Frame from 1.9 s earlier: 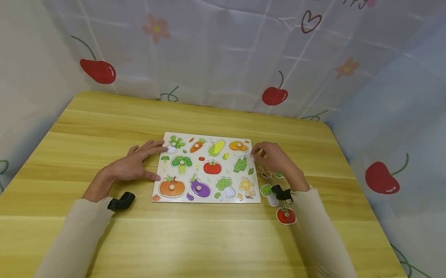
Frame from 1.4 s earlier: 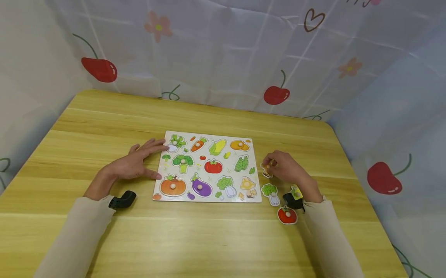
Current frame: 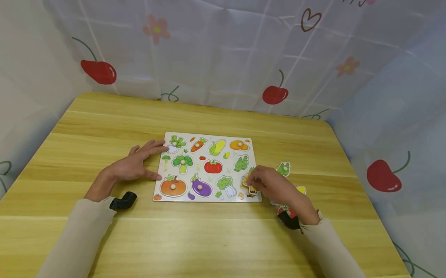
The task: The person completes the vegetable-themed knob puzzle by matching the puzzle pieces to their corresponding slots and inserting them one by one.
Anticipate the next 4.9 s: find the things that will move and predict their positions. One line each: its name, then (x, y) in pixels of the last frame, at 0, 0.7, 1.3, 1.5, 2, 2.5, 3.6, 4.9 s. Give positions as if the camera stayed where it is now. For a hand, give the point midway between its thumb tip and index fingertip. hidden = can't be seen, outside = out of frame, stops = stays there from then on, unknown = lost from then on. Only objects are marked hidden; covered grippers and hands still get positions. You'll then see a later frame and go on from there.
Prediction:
green and white cabbage puzzle piece: (273, 201) (273, 201) (273, 201) (273, 201) (273, 201) (271, 194) (261, 184) (226, 186)
right hand: (252, 185) (247, 189) (265, 192) (268, 193) (271, 195) (274, 197) (265, 188) (227, 189)

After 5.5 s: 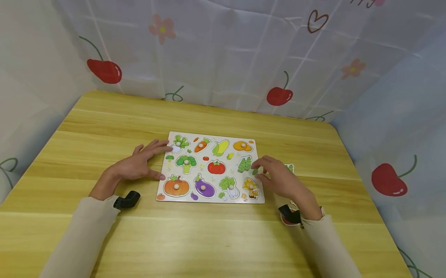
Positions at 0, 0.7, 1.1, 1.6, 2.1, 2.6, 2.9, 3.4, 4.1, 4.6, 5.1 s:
green pea pod puzzle piece: (289, 169) (289, 169) (286, 172) (275, 167) (259, 165) (245, 164) stops
right hand: (256, 174) (286, 170) (290, 172) (279, 168) (262, 165) (248, 165) (245, 166) (247, 166) (271, 180) (286, 187) (299, 194)

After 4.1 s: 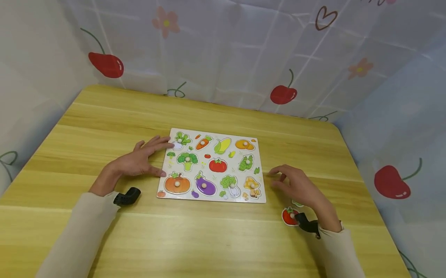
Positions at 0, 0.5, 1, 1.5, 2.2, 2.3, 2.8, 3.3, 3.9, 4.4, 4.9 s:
corn puzzle piece: (298, 202) (298, 202) (298, 202) (301, 197) (286, 180) (282, 176) (257, 156) (233, 147) (222, 146) stops
right hand: (273, 180) (288, 187) (301, 195) (303, 197) (288, 181) (284, 176) (260, 156) (234, 146) (222, 146) (229, 152) (255, 181)

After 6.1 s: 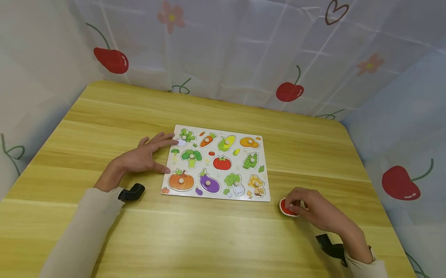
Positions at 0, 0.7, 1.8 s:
red tomato puzzle piece: (290, 206) (238, 167) (222, 162)
right hand: (289, 209) (237, 170) (219, 164)

